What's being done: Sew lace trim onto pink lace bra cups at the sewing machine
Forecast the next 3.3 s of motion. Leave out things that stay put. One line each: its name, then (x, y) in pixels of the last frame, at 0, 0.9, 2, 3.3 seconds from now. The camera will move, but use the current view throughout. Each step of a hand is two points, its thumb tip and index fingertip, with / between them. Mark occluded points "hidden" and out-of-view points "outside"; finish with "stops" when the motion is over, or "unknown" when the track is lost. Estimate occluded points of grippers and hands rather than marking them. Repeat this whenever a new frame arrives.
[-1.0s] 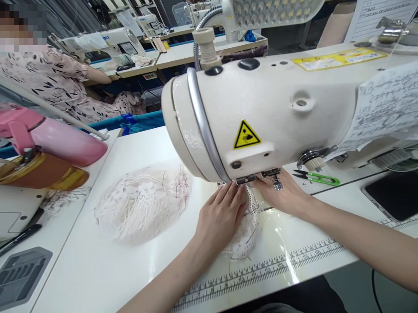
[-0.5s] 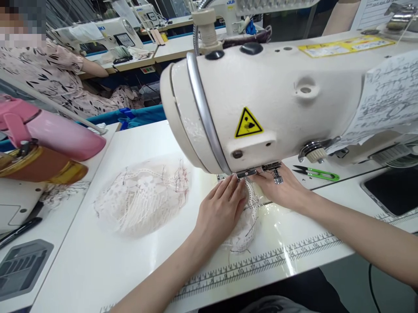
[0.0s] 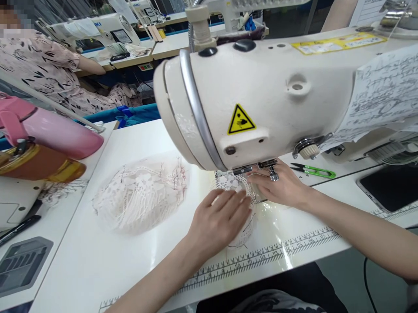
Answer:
pink lace bra cup: (236, 204) (236, 193) (237, 192) (233, 189)
left hand: (246, 211)/(250, 204) (246, 208)/(244, 208) (239, 204)/(240, 193) (233, 199)/(238, 188)
right hand: (259, 179)/(247, 182) (256, 197)/(254, 203) (251, 196)/(249, 199) (250, 189)/(246, 199)

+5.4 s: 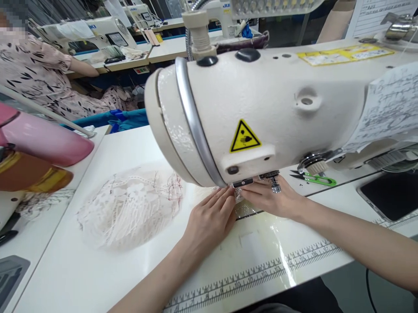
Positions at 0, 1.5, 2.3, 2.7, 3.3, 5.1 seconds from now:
pink lace bra cup: (235, 198) (233, 199) (236, 199) (234, 197) (229, 196) (218, 185)
left hand: (233, 206)/(238, 199) (230, 207)/(238, 190) (235, 206)/(241, 187) (234, 209)/(244, 194) (228, 208)/(237, 193) (233, 203)/(239, 189)

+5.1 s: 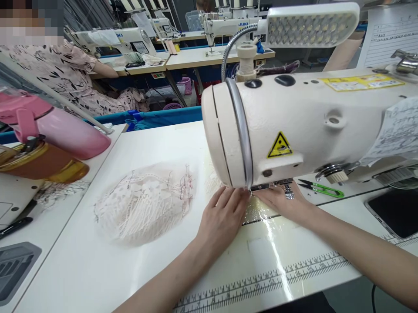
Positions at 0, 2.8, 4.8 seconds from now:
pink lace bra cup: (145, 205) (151, 197) (243, 227)
left hand: (243, 206)/(249, 193) (156, 214)/(175, 205) (246, 214)/(252, 192)
right hand: (261, 193)/(249, 193) (262, 190)/(261, 190) (269, 194)/(259, 199)

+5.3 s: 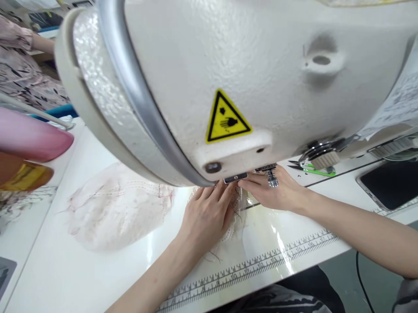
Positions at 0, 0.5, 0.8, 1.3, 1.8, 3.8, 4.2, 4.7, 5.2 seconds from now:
pink lace bra cup: (229, 217) (228, 210) (227, 204) (221, 201) (228, 197) (229, 192) (224, 198) (226, 195) (227, 193)
left hand: (230, 202)/(235, 180) (230, 201)/(237, 179) (229, 218)/(237, 197) (194, 236)/(204, 220) (210, 203)/(227, 205) (225, 204)/(238, 185) (212, 203)/(230, 186) (220, 204)/(230, 185) (224, 204)/(229, 183)

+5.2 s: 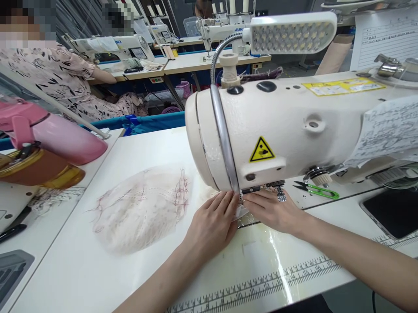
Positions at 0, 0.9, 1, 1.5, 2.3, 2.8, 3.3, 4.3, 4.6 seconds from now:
left hand: (234, 216)/(240, 197) (238, 213)/(244, 195) (239, 214)/(245, 198) (233, 212)/(239, 205) (236, 219)/(237, 220) (236, 221)/(237, 226) (237, 223)/(243, 213) (237, 224)/(245, 212) (236, 223)/(244, 207)
right hand: (257, 202)/(248, 203) (258, 194)/(251, 198) (260, 193)/(252, 199) (260, 198)/(247, 199) (251, 215)/(245, 214) (248, 226)/(245, 224) (250, 222)/(245, 225) stops

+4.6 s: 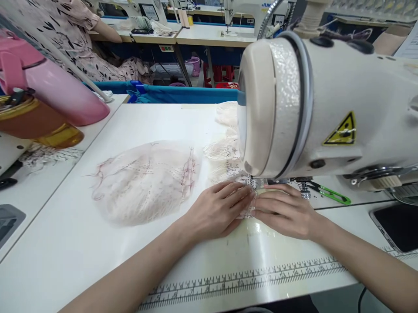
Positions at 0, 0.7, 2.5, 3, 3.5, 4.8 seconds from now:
pink lace bra cup: (244, 188) (248, 197) (249, 195) (253, 193) (249, 190) (239, 182)
left hand: (245, 212)/(256, 197) (247, 214)/(258, 193) (253, 205)/(259, 186) (256, 204)/(262, 185) (243, 202)/(252, 193) (244, 198)/(253, 184)

